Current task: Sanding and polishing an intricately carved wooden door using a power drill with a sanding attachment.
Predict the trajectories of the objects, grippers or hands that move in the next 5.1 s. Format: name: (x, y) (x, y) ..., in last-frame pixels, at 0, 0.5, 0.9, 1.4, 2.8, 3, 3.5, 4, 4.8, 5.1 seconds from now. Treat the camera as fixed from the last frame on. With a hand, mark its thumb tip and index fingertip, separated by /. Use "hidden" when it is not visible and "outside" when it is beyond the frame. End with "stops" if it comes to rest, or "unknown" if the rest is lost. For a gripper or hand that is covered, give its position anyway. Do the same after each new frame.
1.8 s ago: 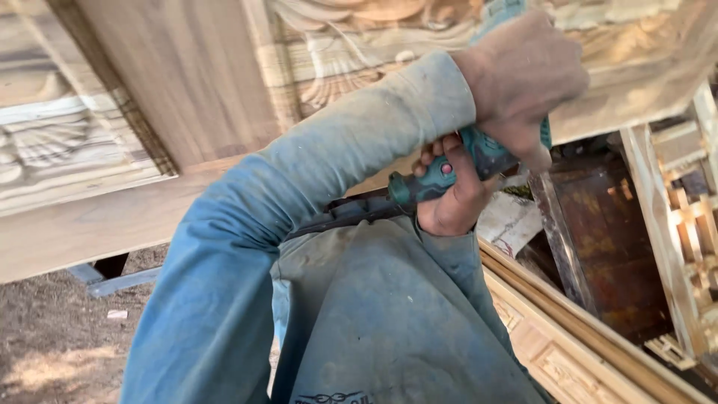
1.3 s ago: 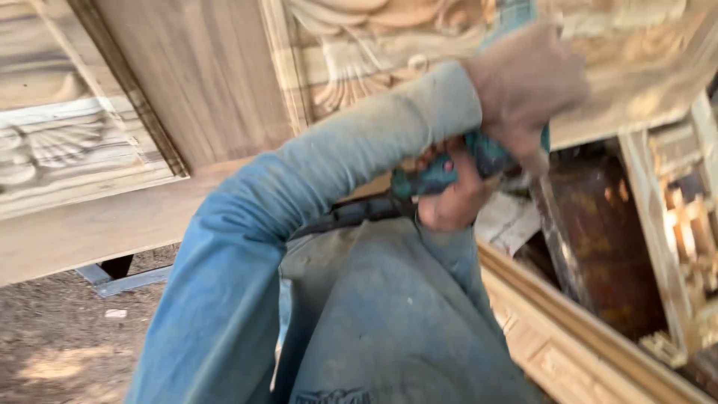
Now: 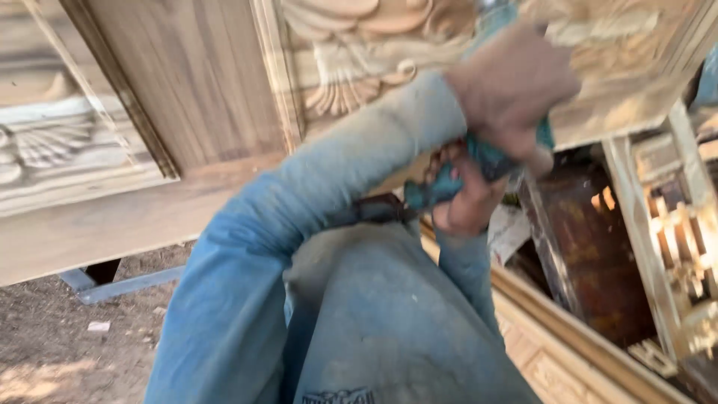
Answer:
teal power drill with red sanding disc: (501, 103) (503, 98) (503, 102) (499, 111) (500, 143) (496, 182) (506, 177) (546, 80) (523, 74) (517, 82)
left hand: (552, 148)/(528, 98) (553, 140)/(525, 99) (539, 149)/(520, 102) (530, 178)/(504, 123) (559, 226)/(512, 171) (558, 256)/(516, 212) (600, 218)/(526, 182) (630, 136)/(566, 98) (572, 132)/(546, 85) (538, 164)/(519, 106)
right hand: (460, 145)/(472, 134) (457, 144)/(467, 133) (451, 146)/(474, 127) (447, 166)/(476, 148) (461, 204)/(521, 179) (464, 241)/(477, 206) (497, 233)/(499, 206) (513, 148)/(545, 123) (476, 131)/(496, 113) (457, 127)/(467, 117)

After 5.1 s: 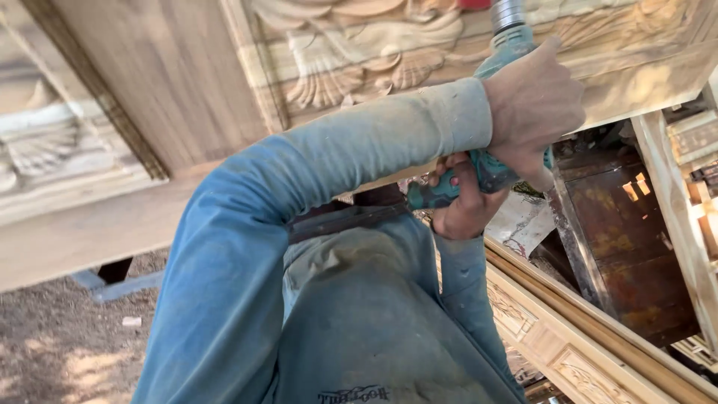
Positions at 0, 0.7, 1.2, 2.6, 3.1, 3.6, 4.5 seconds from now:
teal power drill with red sanding disc: (516, 110) (496, 102) (492, 95) (528, 137) (513, 130) (521, 99) (550, 68)
left hand: (540, 187)/(520, 131) (532, 169)/(512, 115) (536, 166)/(520, 109) (583, 184)/(556, 134) (574, 189)/(542, 142) (622, 121)/(578, 75) (636, 55)/(576, 30)
right hand: (459, 156)/(468, 146) (450, 153)/(459, 144) (450, 152)/(465, 137) (482, 185)/(508, 165) (473, 189)/(485, 172) (503, 174)/(507, 148) (537, 141)/(534, 119)

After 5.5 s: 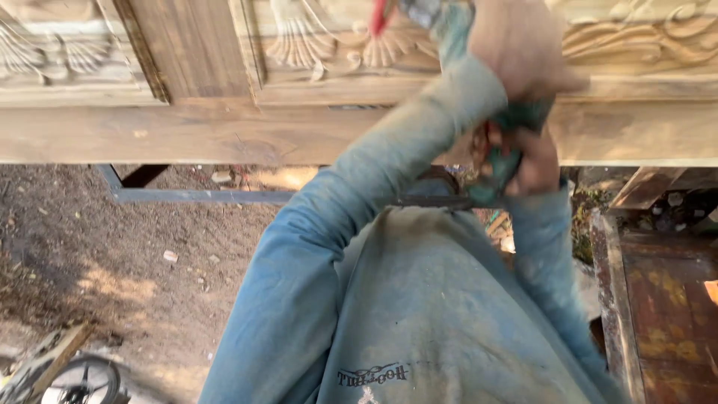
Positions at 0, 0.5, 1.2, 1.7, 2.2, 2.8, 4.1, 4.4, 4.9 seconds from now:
teal power drill with red sanding disc: (499, 67) (602, 216) (667, 170) outside (686, 59) (636, 20) (643, 17) (626, 31) (617, 33)
left hand: (589, 72)/(547, 37) (666, 292)/(649, 252) outside/(715, 187) outside outside (676, 75)/(659, 40) (654, 89)/(648, 53) (649, 91)/(633, 57) (635, 96)/(625, 60)
right hand: (505, 138)/(495, 129) (574, 279)/(576, 256) (649, 233)/(666, 202) outside (631, 146)/(641, 113) (602, 96)/(601, 89) (576, 97)/(577, 92) (566, 102)/(569, 95) (553, 109)/(550, 104)

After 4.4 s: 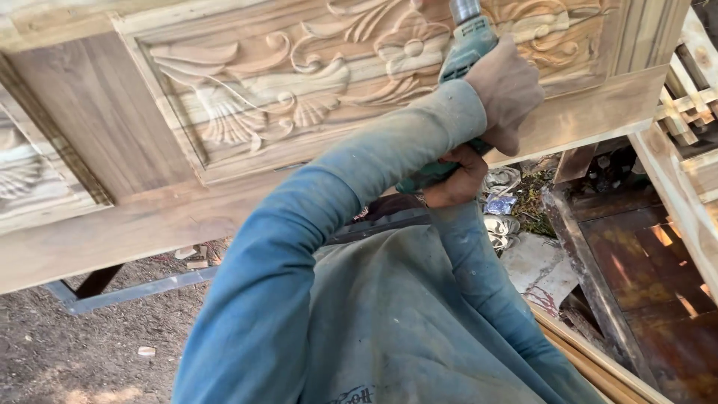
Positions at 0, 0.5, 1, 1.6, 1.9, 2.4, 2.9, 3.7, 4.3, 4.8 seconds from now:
teal power drill with red sanding disc: (477, 90) (472, 91) (440, 81) (608, 184) (605, 186) (523, 157) (491, 108) (478, 113) (481, 108) (487, 108)
left hand: (508, 133)/(488, 110) (500, 138)/(483, 112) (479, 126)/(457, 96) (637, 241)/(644, 216) (616, 212)/(590, 174) (551, 133)/(536, 130) (518, 82)/(492, 98) (496, 82)/(477, 90) (502, 74)/(485, 78) (490, 69)/(477, 68)
right hand: (452, 149)/(453, 144) (447, 155)/(442, 151) (426, 145)/(422, 137) (558, 237)/(557, 226) (581, 256)/(596, 220) (496, 231)/(485, 194) (470, 172)/(465, 154) (456, 169)/(447, 150) (463, 164)/(452, 137) (467, 166)/(458, 146)

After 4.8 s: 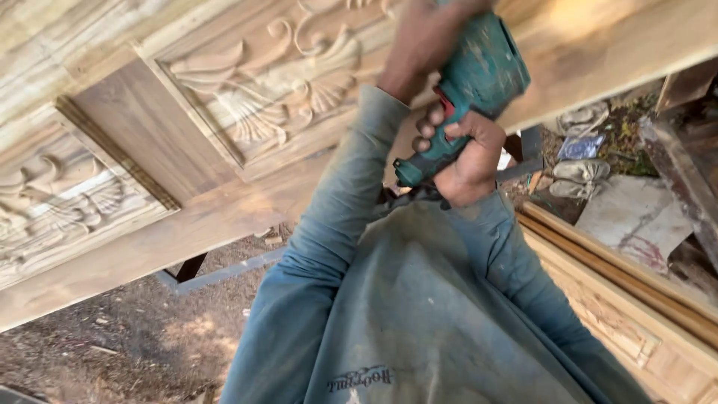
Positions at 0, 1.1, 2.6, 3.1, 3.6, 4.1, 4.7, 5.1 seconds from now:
teal power drill with red sanding disc: (480, 56) (505, 38) (488, 17) (506, 10) (498, 13) outside outside outside
left hand: (479, 5)/(469, 5) (559, 119)/(546, 68) (537, 78)/(503, 27) (554, 85)/(533, 38) (574, 72)/(522, 30) (682, 1)/outside outside outside
right hand: (457, 132)/(447, 108) (466, 119)/(476, 108) (453, 100)/(461, 84) (461, 89)/(467, 79) (468, 96)/(472, 82) (571, 36)/(574, 23) (568, 38)/(572, 28) (568, 46)/(567, 36)

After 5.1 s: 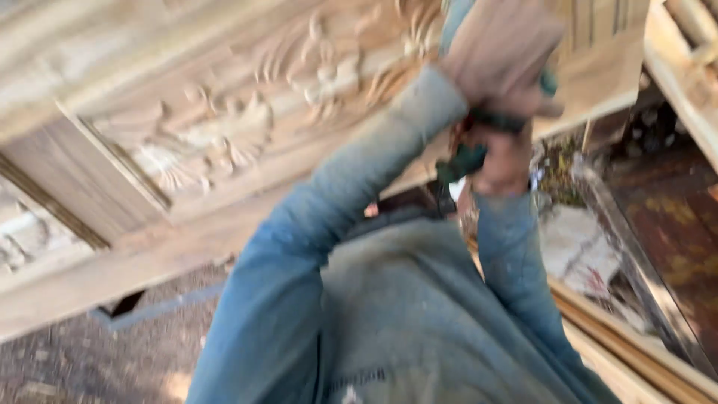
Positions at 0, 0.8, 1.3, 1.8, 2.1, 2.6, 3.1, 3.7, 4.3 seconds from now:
teal power drill with red sanding disc: (494, 62) (497, 58) (496, 64) (502, 63) (507, 71) (498, 89) (500, 87) (470, 125) (496, 219)
left hand: (564, 96)/(533, 45) (562, 99)/(540, 46) (562, 93)/(526, 45) (540, 111)/(526, 62) (539, 126)/(528, 67) (549, 152)/(548, 80) (528, 169)/(524, 114) (509, 192)/(497, 147) (528, 308)/(512, 260)
right hand: (473, 126)/(471, 118) (478, 125)/(474, 118) (472, 126)/(473, 116) (473, 127)/(475, 122) (475, 133)/(499, 109) (484, 144)/(505, 132) (472, 161)/(510, 139) (446, 186)/(464, 165) (505, 254)/(493, 222)

